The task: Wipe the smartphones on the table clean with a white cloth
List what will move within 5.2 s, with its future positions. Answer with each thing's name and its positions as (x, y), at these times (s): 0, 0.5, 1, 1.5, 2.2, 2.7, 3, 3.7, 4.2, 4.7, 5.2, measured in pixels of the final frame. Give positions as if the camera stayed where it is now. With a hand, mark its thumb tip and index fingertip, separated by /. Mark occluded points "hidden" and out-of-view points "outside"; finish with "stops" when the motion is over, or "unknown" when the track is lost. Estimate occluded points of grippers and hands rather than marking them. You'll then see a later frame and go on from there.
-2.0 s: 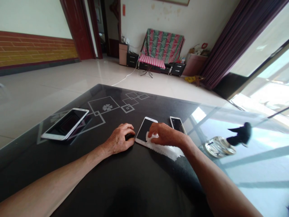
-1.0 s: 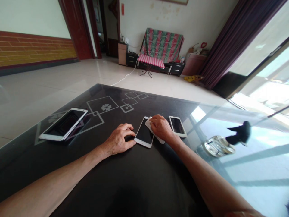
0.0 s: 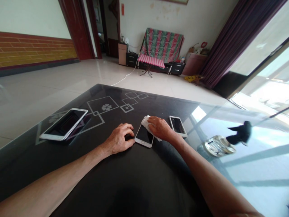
white cloth: (148, 125) (143, 124) (143, 143) (161, 150) (156, 133) (146, 126) (148, 126) (158, 138) (165, 146) (166, 142) (167, 137)
left hand: (133, 139)/(134, 138) (132, 139)/(133, 138) (124, 133)/(132, 133) (124, 133)/(132, 133) (127, 134)/(133, 133) (135, 138)/(134, 136) (135, 139)/(136, 135) stops
right hand: (149, 124)/(146, 125) (147, 127)/(141, 126) (142, 138)/(137, 139) (154, 141)/(148, 141) (155, 125)/(150, 126) (151, 125)/(146, 125) (151, 124)/(144, 123) (148, 136)/(140, 134) (153, 142)/(145, 136) (156, 138)/(150, 130) (156, 134)/(150, 127)

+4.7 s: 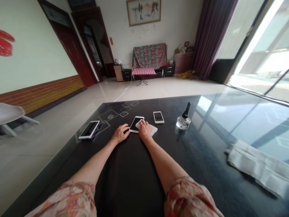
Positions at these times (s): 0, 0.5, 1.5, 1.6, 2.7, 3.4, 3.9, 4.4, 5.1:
white cloth: (150, 128) (150, 126) (149, 123) (148, 123) (147, 125) (144, 124) (141, 127) (144, 119) (140, 125)
right hand: (142, 127)/(139, 124) (143, 125)/(139, 122) (142, 119)/(139, 119) (141, 120)/(138, 120) (141, 123)/(138, 121) (138, 124)/(134, 122) (136, 128)/(131, 125) (138, 119)/(135, 117) (135, 127)/(131, 124)

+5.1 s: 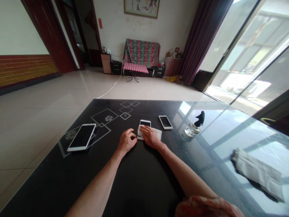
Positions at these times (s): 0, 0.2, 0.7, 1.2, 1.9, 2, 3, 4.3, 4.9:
white cloth: (154, 133) (156, 135) (162, 139) (171, 140) (168, 141) stops
white smartphone: (144, 128) (144, 128) (144, 128) (144, 128) (144, 128) (144, 128) (142, 130) (140, 126) (146, 122)
left hand: (136, 138)/(136, 138) (136, 138)/(136, 138) (136, 137)/(136, 134) (136, 138)/(136, 135) (140, 141)/(139, 134) (140, 140)/(139, 134) (139, 140)/(137, 134) (139, 138)/(137, 133) (145, 134)/(146, 130)
right hand: (144, 134)/(139, 130) (146, 137)/(140, 133) (150, 138)/(145, 135) (159, 135)/(155, 135) (150, 141)/(149, 130) (149, 141)/(148, 131) (148, 141)/(147, 136) (145, 130)/(145, 127) (154, 129)/(154, 125)

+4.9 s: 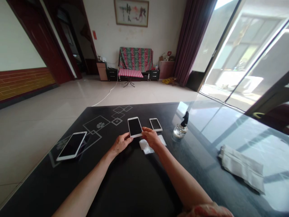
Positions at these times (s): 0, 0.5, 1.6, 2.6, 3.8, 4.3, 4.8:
white smartphone: (135, 127) (154, 122) (156, 123) stops
white smartphone: (72, 145) (72, 145) (72, 145) (72, 145) (73, 144) (74, 143) (106, 142)
left hand: (132, 138)/(134, 134) (153, 129)/(153, 130) (154, 129)/(154, 130) (122, 136)/(125, 131) (77, 153)/(63, 149) (78, 152)/(64, 145) (108, 152)/(98, 141)
right hand: (142, 133)/(142, 129) (162, 126)/(160, 123) (163, 129)/(160, 126) (164, 128)/(162, 124) (87, 135)/(86, 130) (86, 133)/(87, 129) (117, 133)/(116, 129)

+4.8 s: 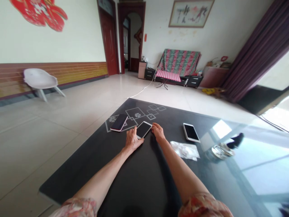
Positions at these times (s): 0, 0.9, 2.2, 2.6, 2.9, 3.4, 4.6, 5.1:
white cloth: (185, 151) (188, 150) (188, 150) (173, 133) (170, 134) stops
white smartphone: (143, 130) (160, 134) (164, 132) stops
left hand: (142, 138)/(137, 126) (160, 144)/(156, 133) (163, 142)/(159, 131) stops
right hand: (152, 126)/(151, 123) (176, 149)/(174, 143) (180, 148)/(175, 144) (169, 131)/(165, 127) (165, 132)/(163, 129) (165, 134)/(163, 133) (163, 131)/(160, 129) (162, 131)/(159, 131)

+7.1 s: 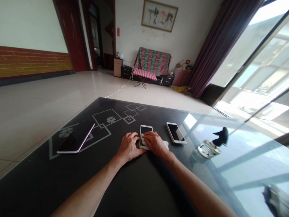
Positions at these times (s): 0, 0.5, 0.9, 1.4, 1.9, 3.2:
white cloth: (154, 142) (154, 132) (154, 131) (157, 143) (154, 131) (157, 132)
left hand: (144, 150)/(141, 140) (142, 146)/(142, 140) stops
right hand: (146, 139)/(141, 138) (144, 128)/(141, 127) (143, 128)/(140, 128) (147, 140)/(142, 138) (147, 126)/(143, 126) (149, 127)/(145, 127)

